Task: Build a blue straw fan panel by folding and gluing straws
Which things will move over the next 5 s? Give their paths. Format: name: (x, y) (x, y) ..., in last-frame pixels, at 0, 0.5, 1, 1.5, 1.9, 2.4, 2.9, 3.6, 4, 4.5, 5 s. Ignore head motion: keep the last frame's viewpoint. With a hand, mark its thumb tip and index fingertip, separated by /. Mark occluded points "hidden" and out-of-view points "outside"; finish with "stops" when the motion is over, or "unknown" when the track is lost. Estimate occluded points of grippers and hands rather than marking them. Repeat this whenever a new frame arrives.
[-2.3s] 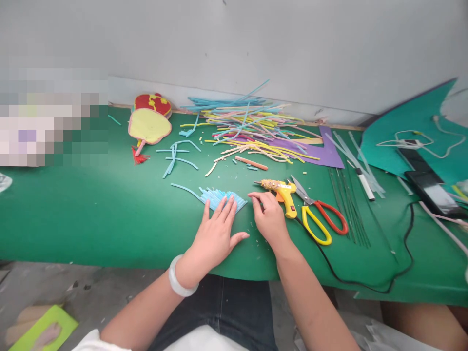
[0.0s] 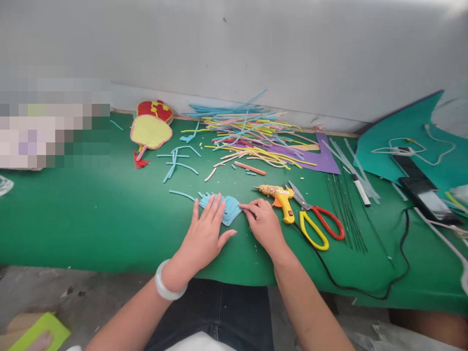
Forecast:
left hand: (233, 231)/(226, 202) (230, 239)/(222, 211) (237, 243)/(232, 214) (234, 243)/(234, 220) (235, 243)/(236, 222) (206, 226)/(207, 227) (209, 227)/(202, 239) (209, 229)/(204, 245) (205, 228)/(207, 222) (220, 145)/(221, 144) (227, 137)/(224, 131)

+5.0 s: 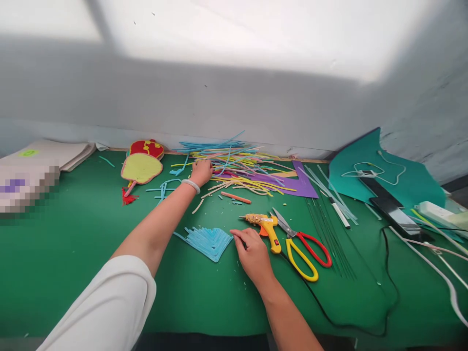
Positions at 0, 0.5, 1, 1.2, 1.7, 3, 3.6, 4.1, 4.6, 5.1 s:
long blue straw: hidden (225, 159) (236, 265) (232, 278) (205, 290) (188, 299) (194, 283) (198, 264) (198, 261) (199, 258)
left hand: (215, 169)/(211, 164) (210, 169)/(211, 171) (193, 293)/(195, 296) (180, 304)/(185, 307) (171, 323)/(174, 312) (200, 304)/(200, 309) (203, 292)/(198, 304) (212, 297)/(215, 274) (212, 293)/(216, 273) (214, 291)/(216, 271)
right hand: (236, 235)/(228, 231) (241, 231)/(236, 226) (224, 270)/(217, 265) (230, 274)/(225, 273) (226, 278)/(223, 278) (208, 303)/(208, 315) (210, 284)/(218, 300) (230, 258)/(233, 273) (229, 268)/(221, 253) (230, 266)/(223, 252)

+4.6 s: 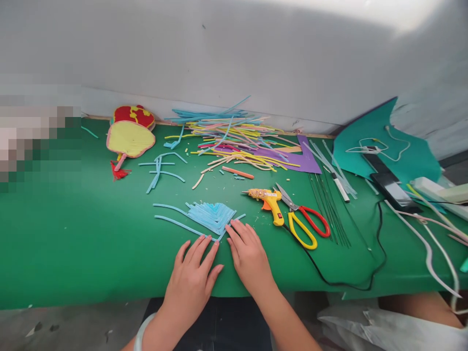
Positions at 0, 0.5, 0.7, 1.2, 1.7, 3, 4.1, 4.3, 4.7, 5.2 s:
left hand: (217, 262)/(220, 244) (218, 260)/(220, 242) (219, 259)/(220, 242) (219, 259)/(219, 243) (218, 259)/(218, 242) (222, 259)/(222, 236) (225, 259)/(221, 233) (224, 259)/(221, 233) (215, 254)/(211, 227) (208, 208)/(217, 202)
right hand: (232, 239)/(223, 226) (233, 237)/(226, 225) (233, 237)/(227, 222) (233, 238)/(228, 221) (233, 238)/(226, 224) (234, 237)/(226, 221) (235, 239)/(222, 225) (235, 239)/(222, 224) (236, 236)/(231, 221) (233, 241)/(224, 236)

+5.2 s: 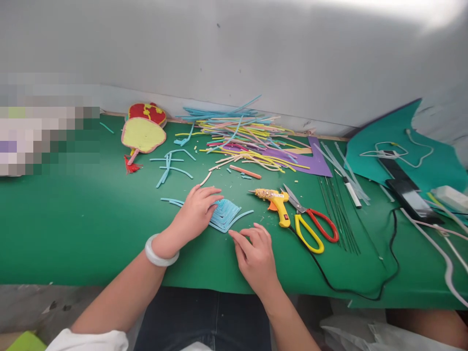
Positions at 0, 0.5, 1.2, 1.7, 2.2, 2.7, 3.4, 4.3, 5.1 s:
left hand: (215, 204)/(224, 199) (193, 190)/(197, 174) (203, 199)/(210, 180) (198, 196)/(204, 178) (198, 196)/(205, 179) (198, 197)/(205, 180) (211, 203)/(219, 192) (217, 222)/(231, 209) (220, 227)/(232, 210)

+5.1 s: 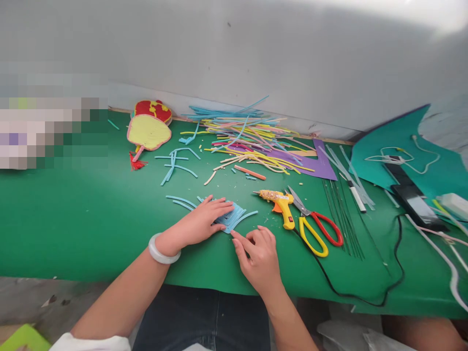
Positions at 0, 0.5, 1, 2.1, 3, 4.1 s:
left hand: (224, 227)/(236, 210) (223, 226)/(237, 209) (211, 196)/(220, 186) (200, 187)/(201, 179) (199, 200)/(199, 196) (226, 220)/(220, 203)
right hand: (236, 240)/(230, 233) (233, 240)/(228, 230) (240, 238)/(234, 229) (245, 237)/(238, 229) (234, 241)/(230, 228) (229, 243)/(226, 228)

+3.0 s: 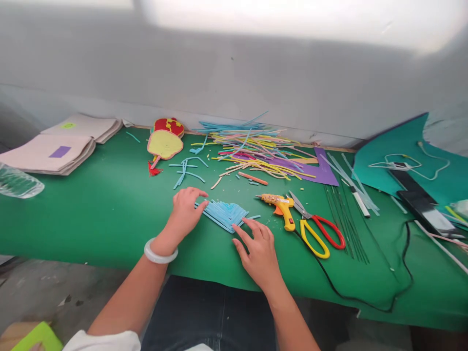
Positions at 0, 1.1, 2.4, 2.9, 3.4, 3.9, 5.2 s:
left hand: (206, 201)/(206, 197) (231, 220)/(225, 205) (221, 226)/(215, 209) (231, 220)/(226, 206) (225, 222)/(218, 206) (218, 225)/(211, 208) (215, 210)/(218, 200)

